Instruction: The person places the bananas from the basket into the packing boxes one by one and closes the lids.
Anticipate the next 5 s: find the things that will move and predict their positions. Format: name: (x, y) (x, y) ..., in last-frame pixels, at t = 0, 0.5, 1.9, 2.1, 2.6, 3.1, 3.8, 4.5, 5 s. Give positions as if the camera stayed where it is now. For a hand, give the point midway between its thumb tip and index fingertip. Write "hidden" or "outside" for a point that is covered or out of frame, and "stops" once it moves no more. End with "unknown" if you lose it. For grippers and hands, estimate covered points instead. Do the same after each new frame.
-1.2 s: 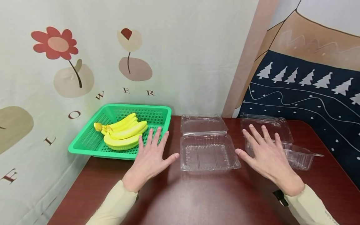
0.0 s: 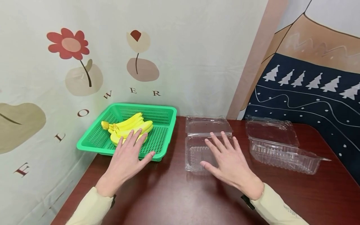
yellow banana bunch: (132, 134) (132, 134) (133, 134) (133, 134) (134, 134) (132, 131) (137, 127) (156, 127) (176, 130)
left hand: (145, 144) (133, 138) (133, 137) (132, 136) (132, 136) (129, 134) (133, 132) (150, 133) (170, 138)
right hand: (199, 152) (175, 159) unknown

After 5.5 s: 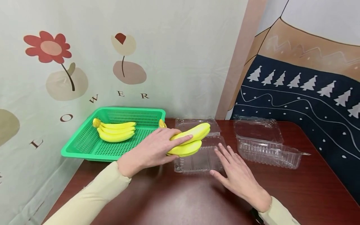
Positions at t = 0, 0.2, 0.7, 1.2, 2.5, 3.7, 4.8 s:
yellow banana bunch: (186, 139) (194, 145) (204, 148) (205, 153) (202, 155) (200, 158) (200, 158)
left hand: (179, 149) (187, 154) (199, 156) (201, 157) (199, 158) (178, 129) (175, 128)
right hand: (209, 161) (212, 161) (218, 161) (219, 162) (215, 159) (211, 133) (214, 129)

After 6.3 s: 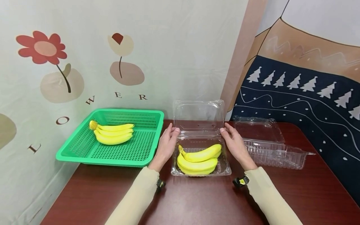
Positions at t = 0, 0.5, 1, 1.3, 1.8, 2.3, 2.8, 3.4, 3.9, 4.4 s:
clear plastic clamshell box: (200, 146) (200, 146) (200, 148) (201, 149) (201, 153) (201, 156) stops
left hand: (169, 125) (170, 126) (169, 127) (169, 128) (168, 132) (169, 136) (169, 142) (172, 150) (172, 155) (171, 160)
right hand: (219, 126) (219, 127) (220, 129) (224, 130) (227, 132) (229, 138) (225, 144) (224, 151) (223, 154) (222, 158)

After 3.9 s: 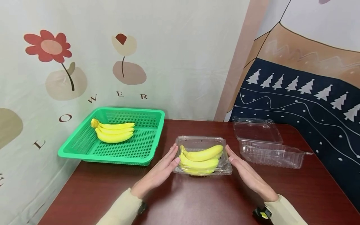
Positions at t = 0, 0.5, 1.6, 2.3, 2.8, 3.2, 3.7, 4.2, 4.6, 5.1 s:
yellow banana bunch: (200, 160) (200, 160) (200, 160) (200, 160) (200, 160) (200, 160) (200, 160) (196, 158) (195, 157) (193, 155)
clear plastic clamshell box: (202, 156) (202, 156) (202, 156) (200, 155) (199, 155) (199, 154) (198, 153) (197, 153) (197, 153) (195, 151)
right hand: (223, 153) (222, 157) (221, 160) (221, 159) (219, 159) (219, 160) (218, 158) (217, 158) (215, 158) (214, 154)

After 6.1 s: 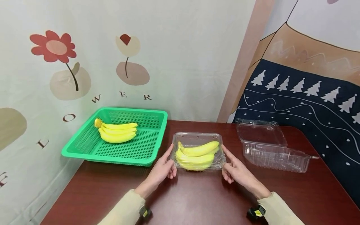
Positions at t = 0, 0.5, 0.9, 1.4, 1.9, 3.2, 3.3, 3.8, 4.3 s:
left hand: (168, 153) (169, 155) (173, 159) (172, 155) (150, 143) (119, 131) (119, 131) (122, 134) (123, 137)
right hand: (217, 156) (222, 153) (221, 155) (218, 156) (204, 157) (148, 169) (146, 169) (141, 171) (141, 171)

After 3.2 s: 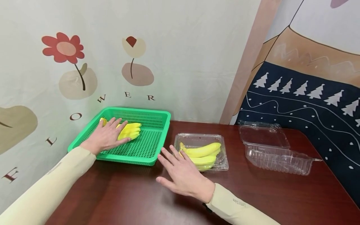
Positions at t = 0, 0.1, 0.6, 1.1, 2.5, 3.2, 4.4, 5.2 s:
yellow banana bunch: (123, 131) (123, 131) (122, 130) (124, 129) (131, 137) (130, 134) (129, 131) (150, 127)
left hand: (123, 130) (124, 130) (126, 133) (127, 137) (130, 142) (130, 139) (127, 135) (146, 133)
right hand: (152, 167) (149, 168) (145, 169) stops

